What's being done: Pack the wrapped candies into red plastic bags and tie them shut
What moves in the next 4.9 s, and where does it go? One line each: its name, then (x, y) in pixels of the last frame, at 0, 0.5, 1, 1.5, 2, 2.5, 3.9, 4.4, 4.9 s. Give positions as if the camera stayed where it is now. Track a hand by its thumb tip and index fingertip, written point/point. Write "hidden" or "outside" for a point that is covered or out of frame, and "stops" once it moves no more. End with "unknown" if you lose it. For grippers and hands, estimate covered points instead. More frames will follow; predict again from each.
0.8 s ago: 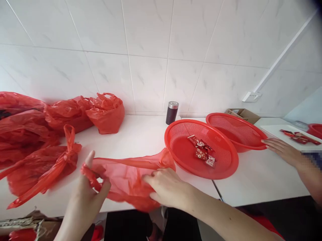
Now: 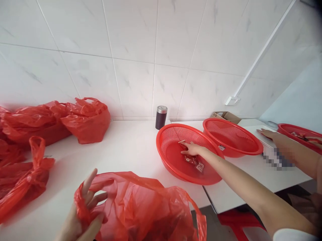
red plastic bag: (143, 209) (137, 208) (131, 204) (129, 203) (129, 203) (126, 204) (122, 208) (113, 212) (104, 168)
pair of red candy packets: (184, 145) (179, 133) (139, 188) (128, 197) (128, 197) (128, 197) (128, 197) hidden hidden
handful of red wrapped candies: (191, 160) (191, 160) (191, 160) (191, 160) (191, 160) (171, 158) (131, 204) (131, 204) hidden
red and white wrapped candy: (200, 167) (200, 167) (200, 167) (200, 167) (200, 167) (200, 167) (181, 149) hidden hidden
left hand: (107, 195)/(92, 169) (107, 189)/(85, 161) (108, 190)/(99, 157) (101, 200)/(91, 166) (101, 198)/(89, 169) (98, 201)/(86, 170) (94, 195)/(97, 175) (77, 184)/(66, 163) (54, 157)/(24, 132)
right hand: (182, 153)/(181, 142) (183, 135)/(180, 135) (143, 189)/(136, 184) (179, 164)/(172, 145) (179, 159)/(170, 150) (169, 143)/(170, 139) (178, 153)/(180, 154) (162, 181)/(168, 181) (154, 125)/(147, 129)

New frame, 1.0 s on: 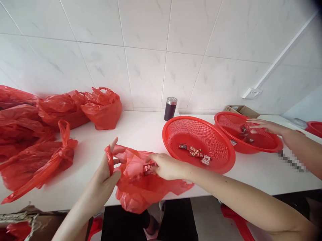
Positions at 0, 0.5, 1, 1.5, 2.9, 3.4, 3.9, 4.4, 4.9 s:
red plastic bag: (141, 181) (139, 180) (139, 180) (137, 181) (134, 182) (126, 184) (120, 146) (123, 171) (119, 169)
pair of red candy packets: (148, 169) (138, 176) (138, 176) (138, 176) (138, 176) hidden hidden hidden hidden
handful of red wrapped candies: (192, 151) (192, 151) (192, 151) (179, 146) (141, 180) (141, 180) hidden hidden hidden
red and white wrapped candy: (206, 160) (206, 160) (206, 160) (206, 160) (190, 139) hidden hidden hidden hidden
left hand: (122, 167)/(114, 139) (116, 174)/(107, 146) (116, 172)/(106, 148) (115, 175)/(104, 149) (112, 169)/(113, 154) (97, 158)/(88, 141) (80, 133)/(57, 110) (138, 142)/(143, 127) (132, 125)/(132, 141)
right hand: (152, 171)/(146, 167) (186, 154)/(180, 136) (186, 150)/(178, 141) (177, 133)/(179, 129) (186, 143)/(188, 143) (169, 165)/(175, 166) (165, 111)/(158, 115) (139, 119)/(133, 120) (137, 140)/(139, 136)

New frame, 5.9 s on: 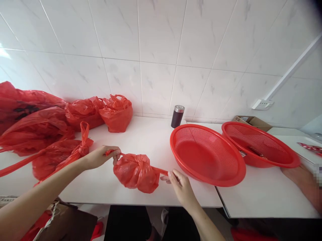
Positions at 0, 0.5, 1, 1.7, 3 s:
red plastic bag: (137, 173) (141, 172) (145, 174) (142, 177) (114, 165)
left hand: (123, 151)/(118, 161) (146, 145)/(145, 150) (145, 152)/(143, 150) (144, 155)/(143, 151) (110, 152)/(107, 156)
right hand: (168, 172)/(171, 183) (151, 170)/(153, 169) (164, 178)/(163, 178) (146, 171)/(149, 170) (154, 168)/(157, 167)

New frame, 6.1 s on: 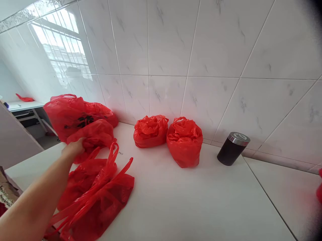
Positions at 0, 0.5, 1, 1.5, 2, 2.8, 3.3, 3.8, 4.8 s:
red bag stuffed with spare bags: (185, 142) (185, 142) (185, 142) (183, 132) (185, 171) (184, 144) (179, 141) (195, 150) (195, 150)
crumpled bunch of empty red bags: hidden hidden hidden hidden hidden (219, 145) (233, 134) (228, 179) (238, 206)

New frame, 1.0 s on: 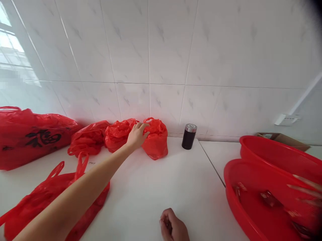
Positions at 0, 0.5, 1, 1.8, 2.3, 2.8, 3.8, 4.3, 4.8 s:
red bag stuffed with spare bags: (155, 139) (152, 131) (154, 160) (153, 140) (150, 139) (157, 141) stops
crumpled bunch of empty red bags: hidden hidden hidden (173, 134) (180, 125) (182, 157) (179, 167) (187, 159) (184, 160)
red plastic bag: hidden hidden hidden hidden hidden hidden (167, 152) (235, 138) outside
left hand: (148, 133)/(149, 125) (153, 117)/(151, 116) (152, 157)/(134, 149) (153, 146)/(144, 135) (144, 147)/(137, 135) (163, 166)/(159, 152) (174, 183)/(172, 173) (183, 165)/(178, 148) unknown

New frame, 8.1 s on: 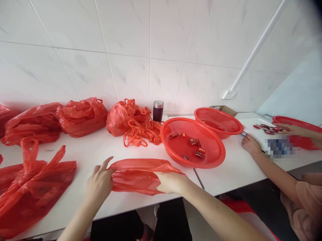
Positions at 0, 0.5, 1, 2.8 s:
red plastic bag: (142, 177) (142, 177) (143, 176) (148, 181)
long red wrapped candy: (177, 135) (177, 135) (176, 135) (149, 174)
handful of dark red wrapped candies: (198, 148) (198, 148) (198, 148) (187, 129)
right hand: (155, 189)/(147, 177) (176, 131)/(172, 127) (176, 136)/(176, 135) (184, 135)/(181, 128)

